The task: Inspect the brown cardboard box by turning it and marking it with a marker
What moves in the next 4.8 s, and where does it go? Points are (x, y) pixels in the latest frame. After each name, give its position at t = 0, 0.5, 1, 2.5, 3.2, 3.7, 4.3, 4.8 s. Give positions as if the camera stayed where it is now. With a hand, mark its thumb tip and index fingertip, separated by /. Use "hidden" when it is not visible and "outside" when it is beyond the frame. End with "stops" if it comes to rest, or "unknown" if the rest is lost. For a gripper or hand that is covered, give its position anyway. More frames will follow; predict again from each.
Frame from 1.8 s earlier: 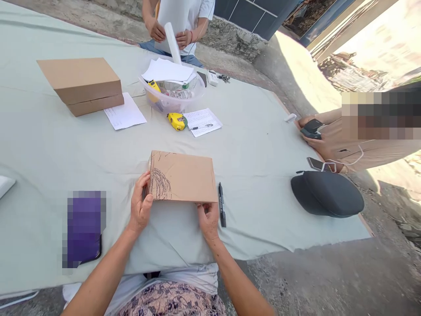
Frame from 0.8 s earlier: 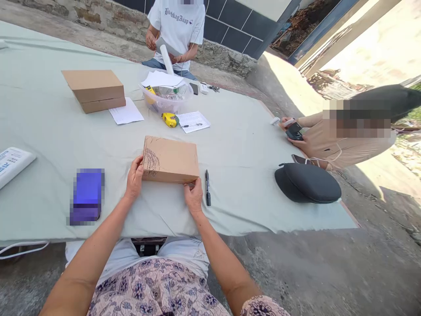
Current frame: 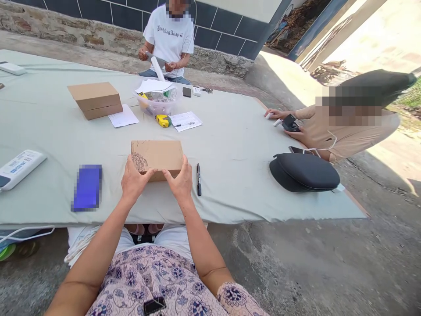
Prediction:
brown cardboard box with scribbles: (157, 160) (158, 162) (159, 167) (157, 174) (156, 175) (155, 170) (159, 165) (159, 166)
left hand: (155, 168)/(129, 154) (158, 180)/(129, 160) (155, 186)/(126, 163) (148, 184)/(125, 167) (156, 190)/(121, 171) (140, 173)/(131, 161) (157, 185)/(153, 170) (153, 186)/(151, 172)
right hand: (164, 167)/(183, 154) (163, 177)/(185, 162) (168, 184)/(189, 167) (170, 184)/(188, 168) (164, 190)/(188, 171) (164, 203)/(173, 184) (176, 190)/(183, 177) (159, 193)/(174, 180)

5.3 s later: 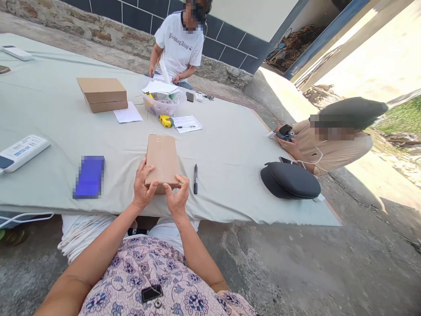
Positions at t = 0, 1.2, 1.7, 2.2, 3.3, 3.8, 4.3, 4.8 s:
left hand: (156, 180)/(153, 167) (155, 183)/(152, 167) (154, 185)/(149, 167) (153, 186)/(147, 168) (149, 172)/(141, 159) (147, 173)/(139, 160) (141, 179)/(141, 172) (150, 183)/(150, 187)
right hand: (165, 183)/(174, 176) (169, 184)/(175, 175) (174, 185)/(175, 176) (169, 192)/(166, 187) (173, 185)/(170, 179) (170, 188)/(172, 179) (170, 188)/(173, 178) (181, 180)/(178, 172)

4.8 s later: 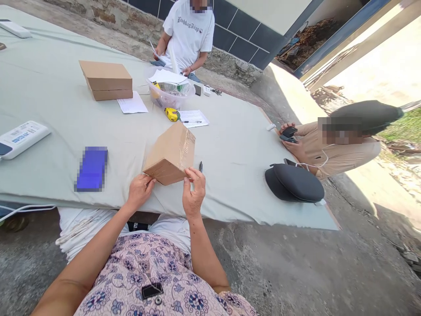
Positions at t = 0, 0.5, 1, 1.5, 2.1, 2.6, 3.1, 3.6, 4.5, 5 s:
brown cardboard box with scribbles: (171, 154) (163, 151) (170, 149) (173, 151) (166, 153) (159, 146) (166, 153) (166, 152) (167, 152) (171, 153)
left hand: (154, 179)/(154, 183) (149, 180)/(153, 181) (159, 173)/(159, 163) (165, 173)/(160, 162) (147, 184)/(138, 173) (142, 180)/(137, 167) (140, 181)/(141, 170) (156, 167)/(135, 134) (157, 161)/(147, 129) (159, 177)/(146, 145)
right hand: (188, 178)/(185, 170) (171, 171)/(165, 165) (170, 178)/(164, 169) (166, 172)/(172, 165) (195, 164)/(204, 154) (169, 174)/(174, 163) (170, 182)/(173, 175) (171, 184)/(173, 176) (199, 179)/(200, 172) (199, 176)/(195, 172)

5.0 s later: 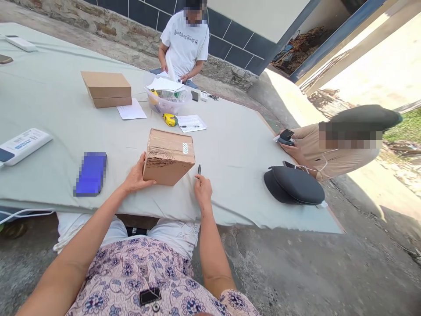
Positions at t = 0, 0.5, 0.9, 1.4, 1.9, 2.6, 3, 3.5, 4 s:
brown cardboard box with scribbles: (168, 157) (172, 158) (173, 155) (178, 153) stops
black marker: (199, 172) (199, 185) (206, 186) (181, 188) (200, 186) (201, 188) (199, 179) stops
smartphone with blue-purple screen: (91, 174) (91, 174) (91, 174) (91, 174) (91, 174) (91, 174) (96, 170) (100, 177) (107, 178)
left hand: (157, 181)/(145, 150) (159, 181)/(151, 154) (156, 178)/(150, 156) (155, 177)/(150, 176) (153, 175)/(147, 179) (80, 170)/(70, 170) (90, 169)/(85, 170) (86, 177)/(88, 177) (98, 176)/(92, 175)
right hand: (197, 180)/(194, 176) (202, 185)/(201, 180) (202, 181)/(206, 181) (166, 187)/(167, 187) (187, 182)/(187, 184) (192, 191)/(196, 183) (198, 186)/(195, 175) (199, 188)/(194, 177) (207, 189)/(205, 184)

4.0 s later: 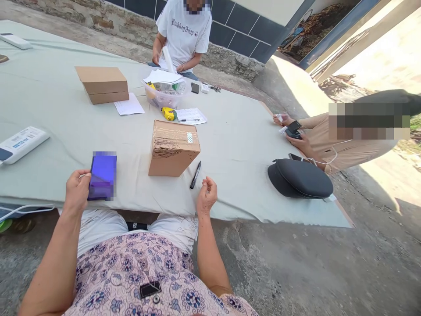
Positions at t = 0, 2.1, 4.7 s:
left hand: (95, 173)/(90, 172) (94, 167)/(88, 171) (139, 176)/(141, 178)
right hand: (206, 183)/(205, 178) (176, 193)/(174, 187) (175, 220)/(176, 235)

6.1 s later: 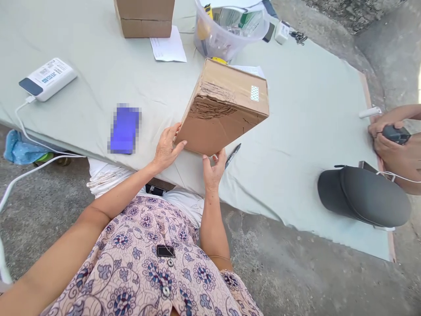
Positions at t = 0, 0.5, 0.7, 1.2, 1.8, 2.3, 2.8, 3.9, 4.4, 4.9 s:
brown cardboard box with scribbles: (222, 107) (219, 105) (219, 105) (215, 106) (206, 103) (198, 120) (197, 122) (206, 119) (205, 127) (200, 128)
left hand: (186, 141)/(182, 123) (191, 149)/(178, 120) (192, 151)/(177, 120) (188, 146)/(175, 120) (189, 148)/(181, 129) (186, 153)/(171, 122) (184, 152)/(170, 126) (187, 149)/(178, 135) (178, 145)/(172, 129) (183, 153)/(167, 130)
right hand: (204, 156)/(219, 142) (198, 156)/(217, 142) (198, 155)/(217, 142) (202, 154)/(213, 141) (222, 150)/(228, 138) (205, 152)/(210, 152) (193, 150)/(209, 154) (243, 141)/(254, 131) (226, 158)/(242, 150) (193, 149)/(235, 139)

